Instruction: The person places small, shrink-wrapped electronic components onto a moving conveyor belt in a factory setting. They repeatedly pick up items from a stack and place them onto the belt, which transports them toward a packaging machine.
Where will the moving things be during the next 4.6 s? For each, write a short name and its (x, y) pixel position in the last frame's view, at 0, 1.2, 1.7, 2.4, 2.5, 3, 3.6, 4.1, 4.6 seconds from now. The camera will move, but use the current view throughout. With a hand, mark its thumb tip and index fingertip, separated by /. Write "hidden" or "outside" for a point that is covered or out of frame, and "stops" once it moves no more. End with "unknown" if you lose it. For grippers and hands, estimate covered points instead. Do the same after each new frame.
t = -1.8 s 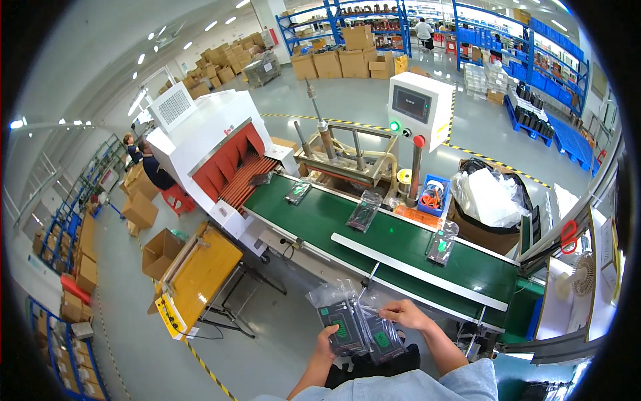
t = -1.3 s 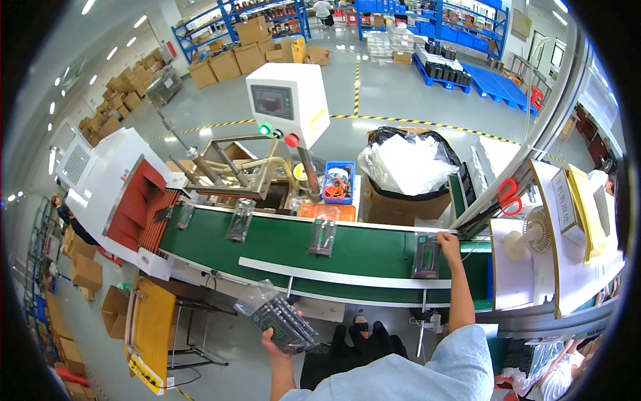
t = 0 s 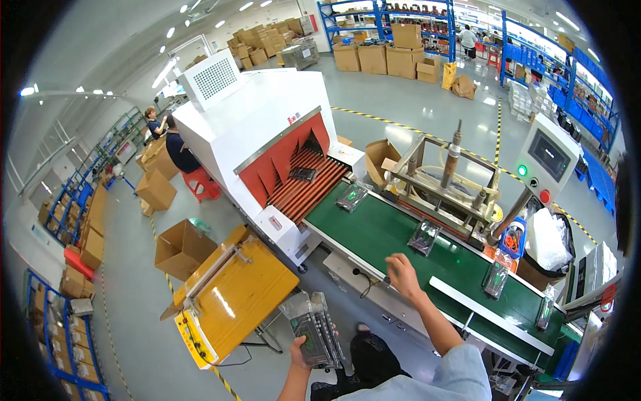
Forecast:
stack of bagged black components: (316, 336) (333, 213) (357, 286) (459, 308) (480, 305) (482, 315) (482, 323) (485, 332) (486, 335)
bagged black component with green label: hidden hidden hidden (571, 312) (591, 302) (586, 294) (599, 270) stops
left hand: (304, 338)/(324, 322) (325, 212)/(335, 215) (347, 285)/(359, 288) (458, 307)/(465, 307) (481, 303)/(488, 301) (482, 311)/(486, 305) (478, 322)/(482, 319) (479, 335)/(480, 329) (485, 339)/(486, 331)
right hand: (391, 268)/(389, 261) (355, 200)/(357, 201) (391, 273)/(388, 275) (479, 330)/(475, 327) (498, 329)/(492, 328) (549, 307)/(546, 308) (532, 301)/(530, 303) (511, 308)/(507, 311) (523, 310)/(518, 309)

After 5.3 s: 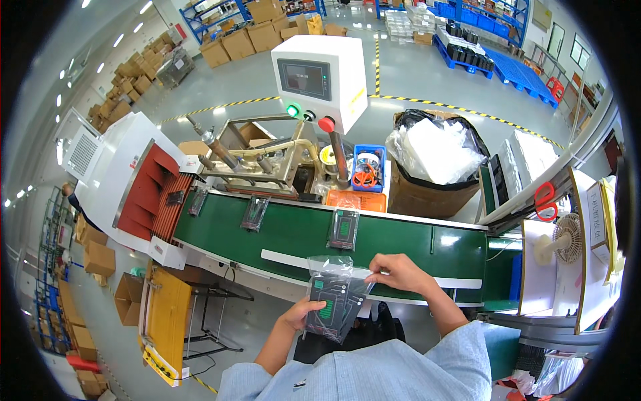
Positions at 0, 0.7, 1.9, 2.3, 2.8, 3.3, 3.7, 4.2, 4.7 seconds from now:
stack of bagged black components: (335, 304) (354, 289) (313, 304) (298, 290) (327, 290) (376, 310) (438, 258) (441, 238) (420, 236)
bagged black component with green label: hidden (377, 307) (404, 235) (345, 231) stops
left hand: (323, 304)/(335, 298) (353, 286)/(360, 279) (310, 311)/(320, 295) (299, 296)/(303, 286) (329, 296)/(334, 287) (357, 284)/(364, 283) (330, 266)/(336, 264) (330, 313)/(336, 313) (310, 336)/(316, 333)
right hand: (370, 281)/(376, 271) (387, 291)/(384, 287) (404, 210)/(408, 203) (258, 119)/(262, 100) (340, 279)/(336, 277) (384, 292)/(381, 291) (451, 238)/(449, 239) (452, 223)/(452, 224) (424, 245)/(424, 242)

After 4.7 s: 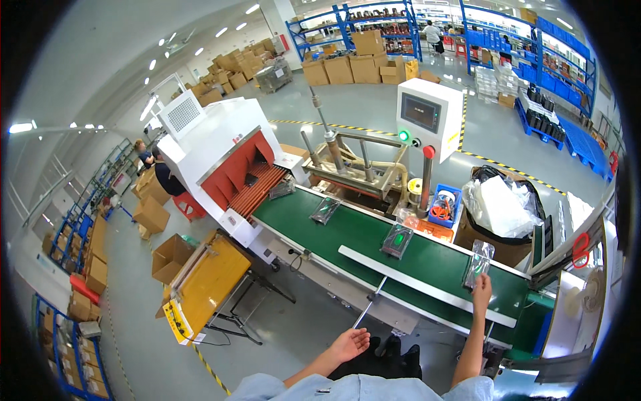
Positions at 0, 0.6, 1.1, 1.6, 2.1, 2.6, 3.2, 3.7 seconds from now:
thick stack of bagged black components: hidden hidden hidden outside outside outside (485, 399) (488, 400)
left hand: (357, 332)/(364, 331) (381, 380)/(387, 381) outside/(514, 397) unknown
right hand: (479, 277)/(479, 275) outside unknown

